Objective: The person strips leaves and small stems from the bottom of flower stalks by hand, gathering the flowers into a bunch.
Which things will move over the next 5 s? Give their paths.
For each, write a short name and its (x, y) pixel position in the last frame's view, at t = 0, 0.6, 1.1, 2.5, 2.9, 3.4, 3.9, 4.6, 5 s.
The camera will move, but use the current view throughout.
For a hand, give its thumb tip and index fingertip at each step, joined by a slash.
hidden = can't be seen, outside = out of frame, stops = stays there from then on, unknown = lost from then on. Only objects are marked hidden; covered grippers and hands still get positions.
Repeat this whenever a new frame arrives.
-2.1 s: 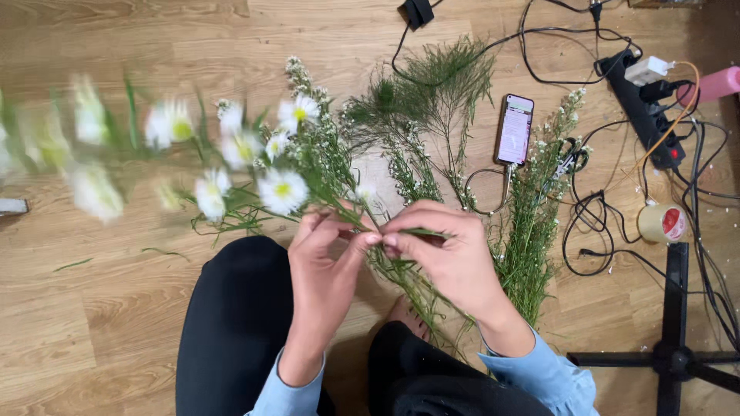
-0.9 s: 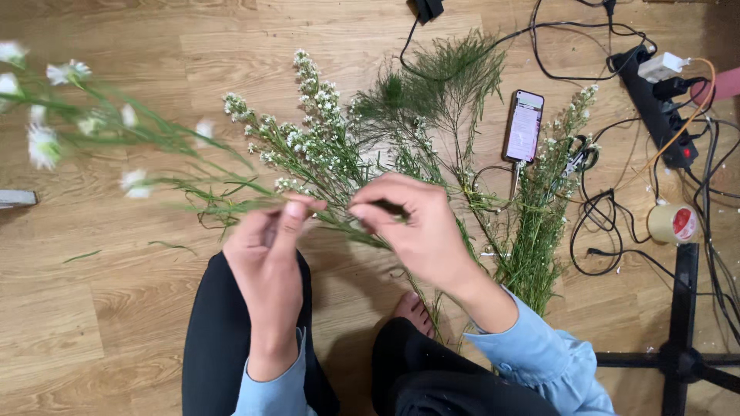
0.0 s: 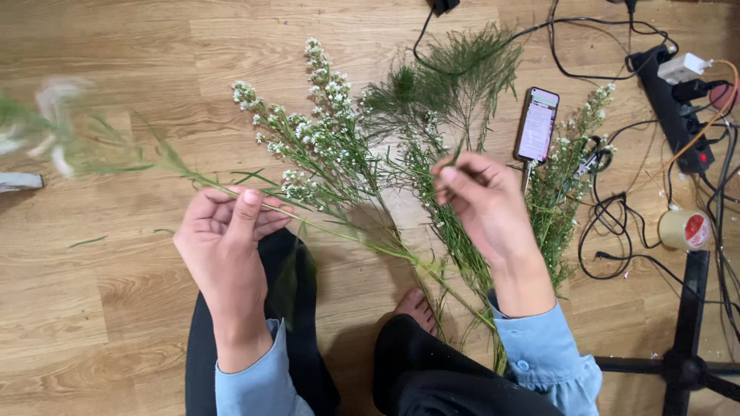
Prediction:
white daisy flower stalk: (225, 191) (192, 192) (121, 211) outside outside outside (47, 221) (190, 194) (367, 185)
left hand: (248, 192)/(247, 195) (209, 189)/(212, 196) (136, 194)/(142, 222) outside outside outside (65, 209)/(78, 220) (166, 192)/(166, 188) (386, 218)/(396, 215)
right hand: (442, 175)/(439, 170) (359, 193)/(353, 206) (302, 266)/(332, 263) (167, 188)/(176, 175) (205, 201)/(208, 205) (186, 208)/(171, 200) (170, 218)/(166, 216) (317, 212)/(302, 218) (376, 186)/(375, 161)

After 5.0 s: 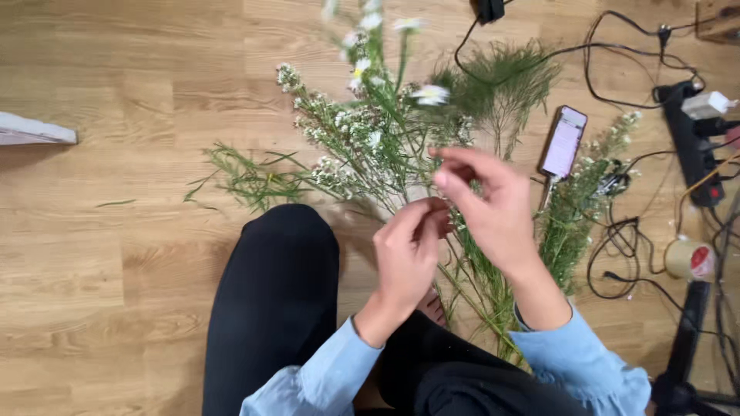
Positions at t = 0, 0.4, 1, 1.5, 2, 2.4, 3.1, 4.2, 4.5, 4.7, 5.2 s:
white daisy flower stalk: (422, 173) (446, 176) (398, 184) (366, 169) (363, 172) (260, 171) (299, 179) (214, 167) (211, 165) (208, 156) (164, 187)
left hand: (436, 208)/(448, 206) (463, 213)/(463, 204) (414, 187)/(411, 186) (390, 194)/(386, 190) (386, 192)/(380, 194) (300, 183)/(298, 186) (342, 208)/(334, 218) (241, 169)/(232, 189) (255, 177)/(245, 188) (265, 184)/(252, 192) (189, 182)/(182, 198)
right hand: (434, 175)/(436, 150) (456, 177)/(457, 166) (448, 194)/(444, 193) (383, 177)/(396, 172) (392, 168)/(399, 162) (318, 166)/(307, 150) (254, 137)/(289, 133) (207, 154)/(194, 129) (166, 128)/(176, 126) (189, 141)/(203, 139) (282, 216)/(282, 221)

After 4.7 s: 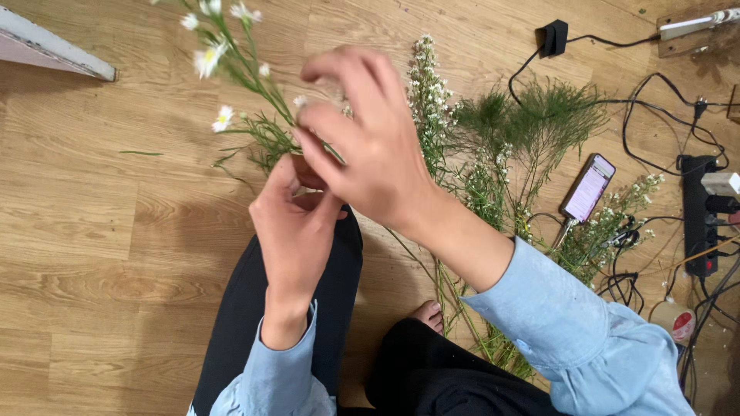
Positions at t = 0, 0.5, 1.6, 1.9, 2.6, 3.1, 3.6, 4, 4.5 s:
white daisy flower stalk: (303, 139) (244, 158) (406, 185) hidden hidden hidden hidden hidden hidden
white daisy flower stalk: hidden hidden hidden (576, 247) (629, 231) (447, 189) (450, 188) (444, 171) (352, 174)
bunch of white flower stalks: (430, 133) (430, 133) (430, 133) (430, 135) (416, 143) (406, 152) (404, 152) (414, 141) (414, 141)
left hand: (343, 177)/(330, 183) (269, 158)/(257, 173) (442, 266)/(436, 261) (443, 267)/(441, 265) (445, 270)/(443, 274) (442, 277)/(439, 276) (447, 275)/(440, 276) (406, 149)/(412, 147) (261, 138)/(250, 145)
right hand: (296, 121)/(313, 123) (352, 212)/(334, 213) (479, 245)/(471, 242) (553, 235)/(547, 236) (601, 249)/(590, 253) (474, 256)/(473, 251) (480, 253)/(480, 249) (501, 268)/(506, 262) (506, 212)/(492, 225)

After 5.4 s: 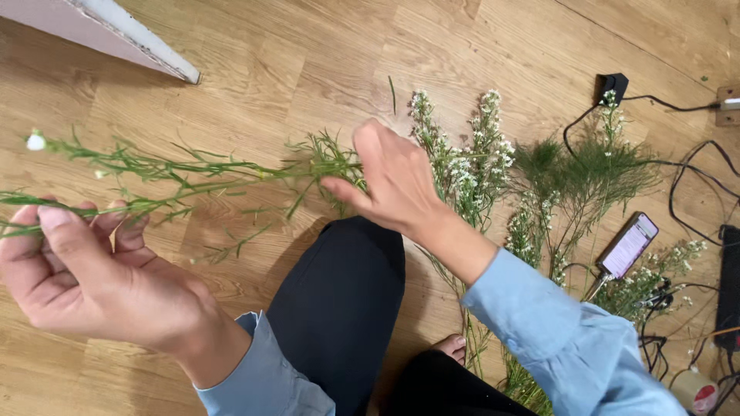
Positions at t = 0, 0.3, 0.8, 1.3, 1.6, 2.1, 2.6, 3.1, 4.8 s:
white daisy flower stalk: (150, 202) (149, 204) (156, 181) (183, 177) (162, 172) (161, 177) (162, 184) (162, 191) hidden
left hand: (44, 213)/(63, 231) (26, 231)/(58, 247) (14, 258)/(15, 272) (65, 206)/(41, 214) (50, 221)/(17, 220) (48, 226)/(30, 230) unknown
right hand: (329, 180)/(368, 161) (377, 134)/(362, 148) (304, 183)/(350, 80) (317, 137)/(317, 170) (381, 129)/(376, 126) (383, 109)/(364, 126) (377, 178)/(380, 171) (401, 111)/(390, 112) (333, 190)/(319, 187)

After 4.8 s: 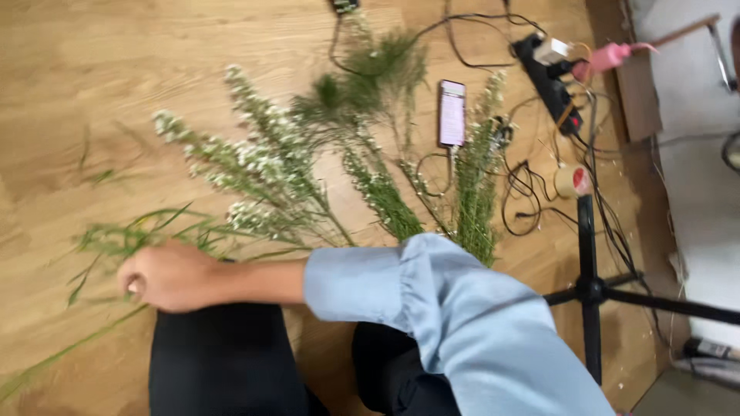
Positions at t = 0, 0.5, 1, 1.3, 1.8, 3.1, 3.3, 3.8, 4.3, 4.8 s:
white daisy flower stalk: hidden (107, 257) (174, 259) (291, 173) (328, 186) (314, 199) (304, 197) (270, 226) (285, 216) (264, 228)
right hand: (131, 283)/(113, 291) (131, 268)/(110, 262) (225, 265)/(208, 270) (353, 215)/(341, 199) (386, 211)/(375, 213) (383, 244)/(375, 236) (383, 246)/(377, 237) (364, 263)/(360, 255) (368, 254)/(364, 248) (359, 260)/(354, 252)

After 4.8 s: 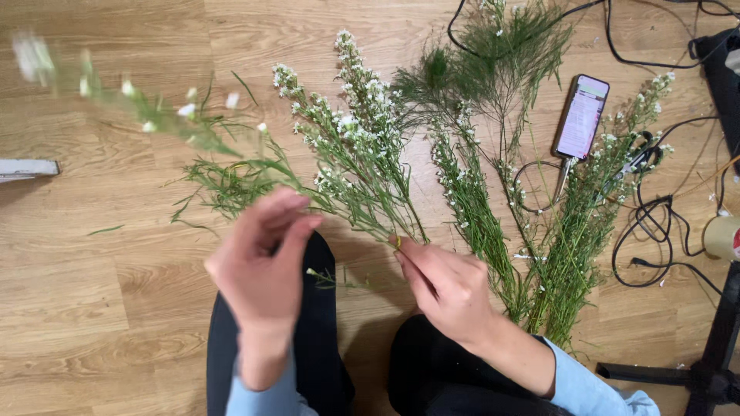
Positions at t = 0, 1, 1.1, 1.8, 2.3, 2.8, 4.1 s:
white daisy flower stalk: (312, 196) (331, 179) (335, 179) (380, 174) (398, 173) (379, 164) (374, 173)
left hand: (308, 215)/(288, 198) (270, 218)/(261, 204) (336, 237)/(330, 234) (433, 285)/(422, 274) (433, 268)/(432, 258) (437, 266)/(449, 259) (440, 255)/(445, 247)
right hand: (401, 254)/(397, 245) (409, 244)/(403, 231) (408, 241)/(401, 234) (489, 265)/(488, 262) (453, 230)/(452, 221) (404, 197)/(403, 198) (401, 204)/(403, 205)

